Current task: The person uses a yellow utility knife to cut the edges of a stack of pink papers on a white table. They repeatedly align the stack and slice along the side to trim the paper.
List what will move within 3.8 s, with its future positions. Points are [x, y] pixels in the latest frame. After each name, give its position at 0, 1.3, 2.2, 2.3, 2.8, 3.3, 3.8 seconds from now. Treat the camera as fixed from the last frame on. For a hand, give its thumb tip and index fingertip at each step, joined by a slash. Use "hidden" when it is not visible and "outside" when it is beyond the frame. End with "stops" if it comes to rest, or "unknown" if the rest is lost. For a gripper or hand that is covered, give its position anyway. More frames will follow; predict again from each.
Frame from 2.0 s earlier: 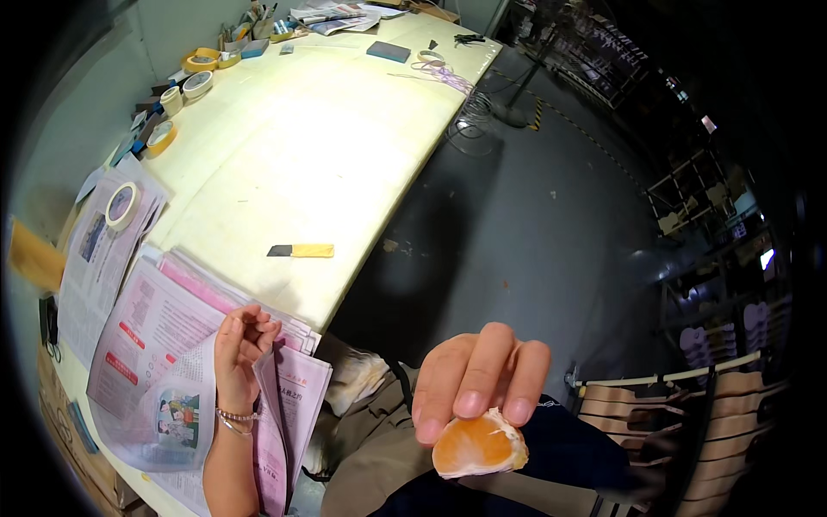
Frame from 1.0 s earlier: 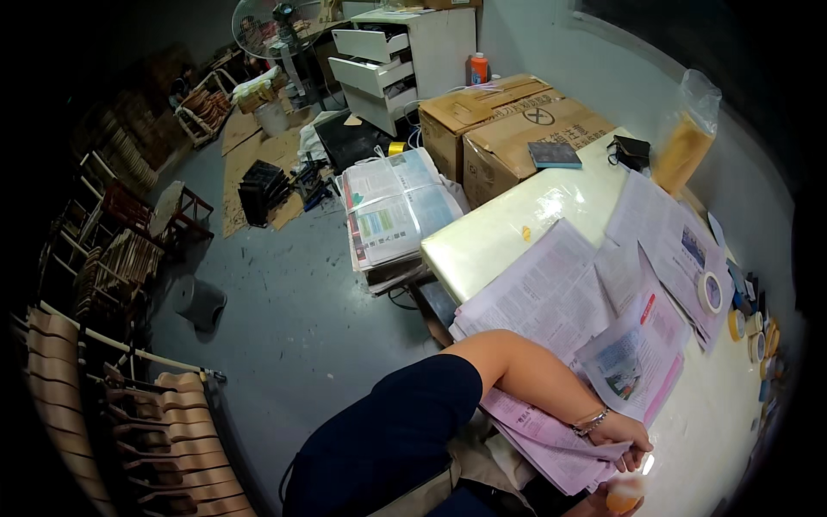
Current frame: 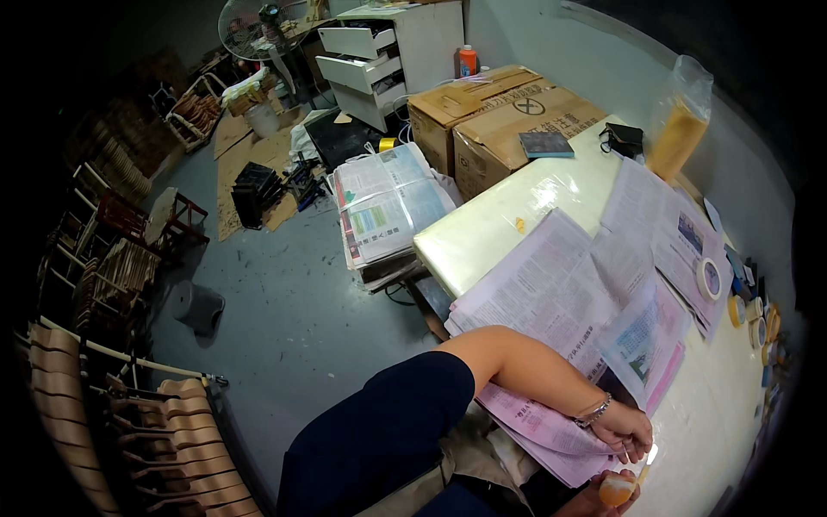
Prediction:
peeled orange piece: [616, 491] [603, 491] [588, 493] [588, 494] [580, 494] [526, 478] hidden
right hand: [607, 498]/[635, 475] [593, 508]/[618, 476] [574, 510]/[606, 472] [572, 512]/[607, 473] [567, 504]/[607, 470] [528, 501]/[555, 443] outside/[563, 515]

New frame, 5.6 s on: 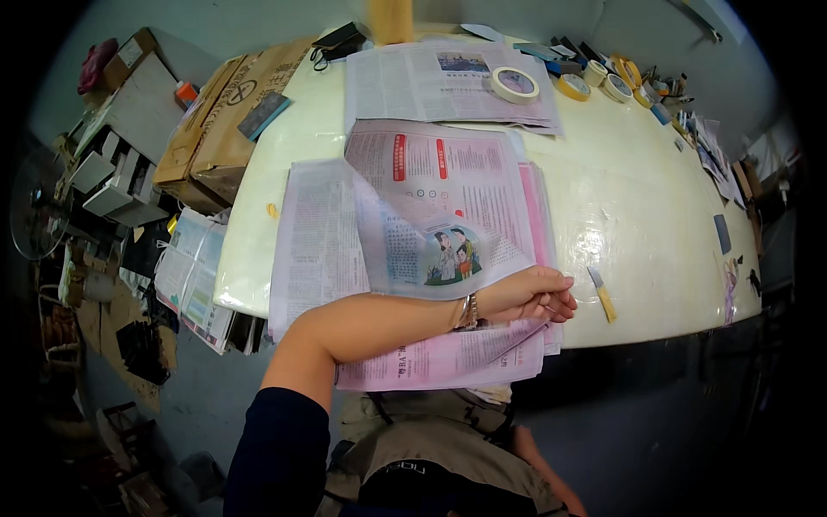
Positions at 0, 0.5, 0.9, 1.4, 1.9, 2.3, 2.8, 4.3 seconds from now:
pink newspaper sheets: [413, 265] [419, 263] [427, 267] [426, 265] [435, 257] [441, 269] [449, 258] [458, 296]
left hand: [568, 277]/[569, 303] [563, 274]/[560, 301] [557, 276]/[559, 300] [558, 273]/[563, 299] [545, 262]/[548, 279] [540, 261]/[547, 252] [534, 268]/[528, 202] [553, 279]/[572, 245]
right hand: [493, 443]/[497, 437] [641, 309]/[635, 302] [599, 284]/[612, 273] [600, 284]/[612, 275] [617, 289]/[620, 280] [591, 339]/[586, 332] [516, 361]/[518, 349] [569, 328]/[579, 303]

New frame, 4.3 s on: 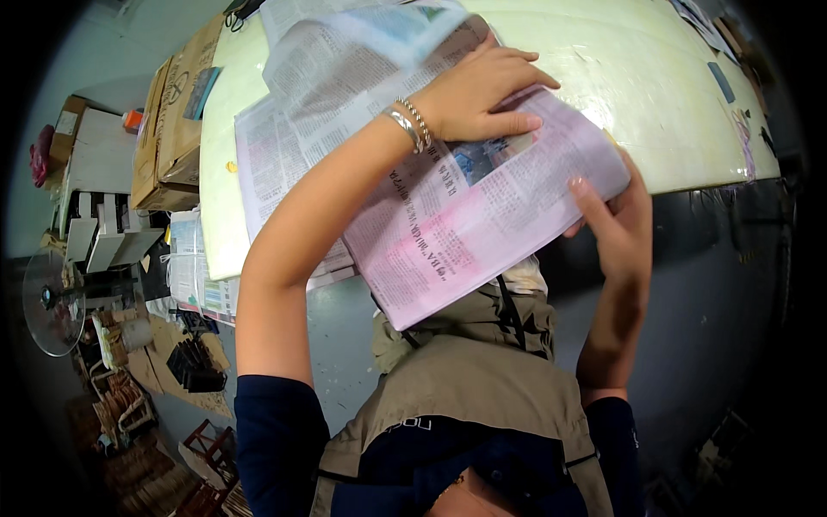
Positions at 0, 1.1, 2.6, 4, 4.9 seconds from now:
yellow utility knife: [608, 139] [608, 139] [603, 155] [591, 170] [589, 171]
pink newspaper sheets: [433, 174] [436, 151] [442, 137] stops
left hand: [538, 127]/[549, 87] [386, 52]/[362, 41] [500, 156]/[497, 154] [515, 169]/[527, 145] [513, 164]/[518, 148]
right hand: [574, 179]/[579, 149] [523, 158]/[510, 139] [597, 154]/[603, 162] [594, 178]/[594, 166] [593, 165]/[585, 169]

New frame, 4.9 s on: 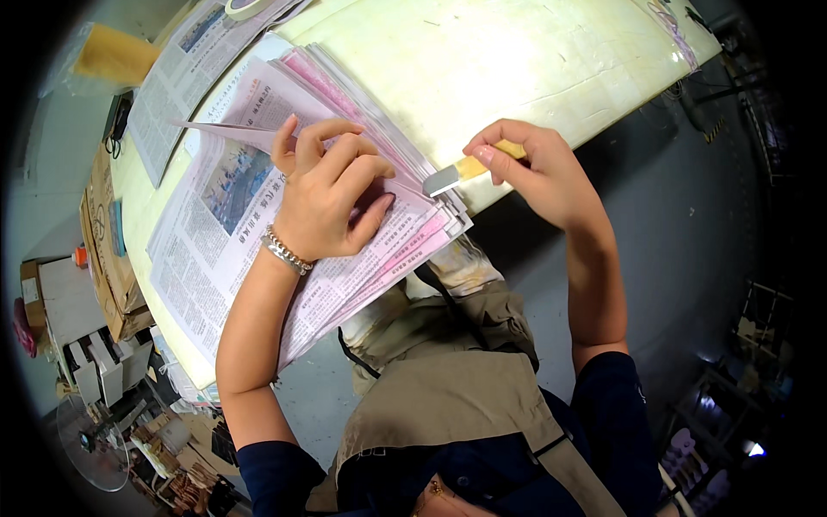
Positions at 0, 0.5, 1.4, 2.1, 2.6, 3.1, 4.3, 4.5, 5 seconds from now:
yellow utility knife: [470, 167] [463, 178] [430, 226] [300, 363] [286, 415] [504, 293] [495, 170] [492, 173] [501, 178]
pink newspaper sheets: [297, 207] [296, 210] [282, 227] [278, 228] [283, 234] [292, 224] [291, 213] stops
left hand: [383, 196]/[379, 178] [388, 175]/[393, 161] [397, 170]/[394, 154] [413, 159]/[405, 142] [399, 160]/[407, 146] [347, 191]/[355, 193] [351, 193]/[361, 197] [361, 197]/[361, 198] [379, 208]/[357, 199]
right hand: [476, 155]/[472, 159] [463, 169]/[459, 175] [446, 210]/[448, 209] [315, 360]/[320, 351] [291, 412]/[295, 407] [521, 289]/[515, 289] [513, 185]/[477, 193] [507, 186]/[471, 193] [518, 195]/[482, 204]

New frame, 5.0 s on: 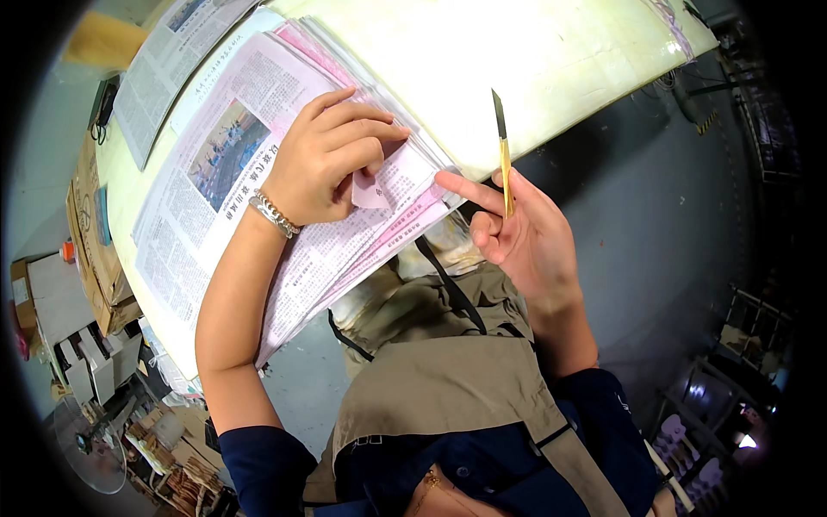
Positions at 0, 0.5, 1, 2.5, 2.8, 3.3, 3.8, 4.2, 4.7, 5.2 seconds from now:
yellow utility knife: [504, 150] [503, 151] [496, 155] [488, 125] [463, 127] [462, 133] [468, 129] [479, 127] [475, 122] [525, 137]
pink newspaper sheets: [284, 184] [280, 184] [276, 183] [289, 184] [286, 186] [283, 190] [279, 190] [283, 190] [289, 189] [303, 181]
left hand: [374, 182]/[352, 171] [369, 179]/[352, 171] [364, 177]/[357, 173] [360, 187]/[371, 185] [353, 190]/[363, 187] [346, 195]/[355, 187] [344, 191]/[363, 186] [331, 179]/[336, 169] [410, 216]/[380, 120] [390, 200]/[397, 131]
right hand: [520, 169]/[482, 178] [517, 168]/[491, 174] [512, 174]/[472, 179] [487, 156]/[466, 147] [459, 157]/[441, 147] [428, 175]/[439, 149] [419, 181]/[443, 152] [425, 180]/[454, 153] [445, 157]/[454, 146] [500, 155]/[501, 149]

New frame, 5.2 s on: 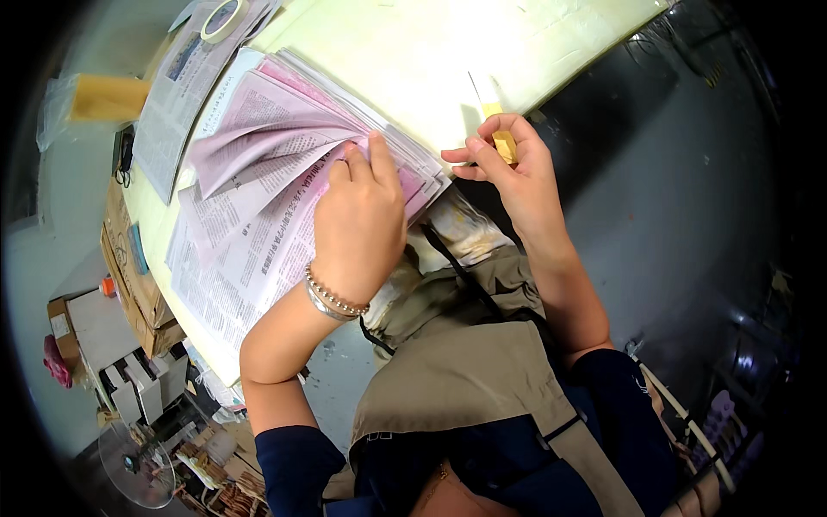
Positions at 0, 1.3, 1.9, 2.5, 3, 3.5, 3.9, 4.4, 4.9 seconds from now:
yellow utility knife: [492, 115] [469, 104] [453, 131] [462, 139] [469, 144] [470, 144] [472, 145] [475, 145] [480, 149]
pink newspaper sheets: [297, 194] [284, 211] [299, 193] [294, 213] [302, 201] stops
left hand: [380, 198]/[371, 135] [300, 341]/[305, 319] [346, 149]/[310, 154] [421, 157]/[434, 127] [405, 176]/[419, 156] [399, 182]/[412, 171] [395, 178]/[395, 174] [392, 189]/[396, 182] [375, 194]/[372, 187]
right hand: [471, 138]/[473, 132] [418, 153]/[442, 99] [404, 193]/[429, 118] [409, 199]/[434, 131] [410, 209]/[441, 135] [421, 209]/[446, 135] [435, 191]/[448, 136] [433, 190]/[441, 142] [428, 203]/[431, 167]

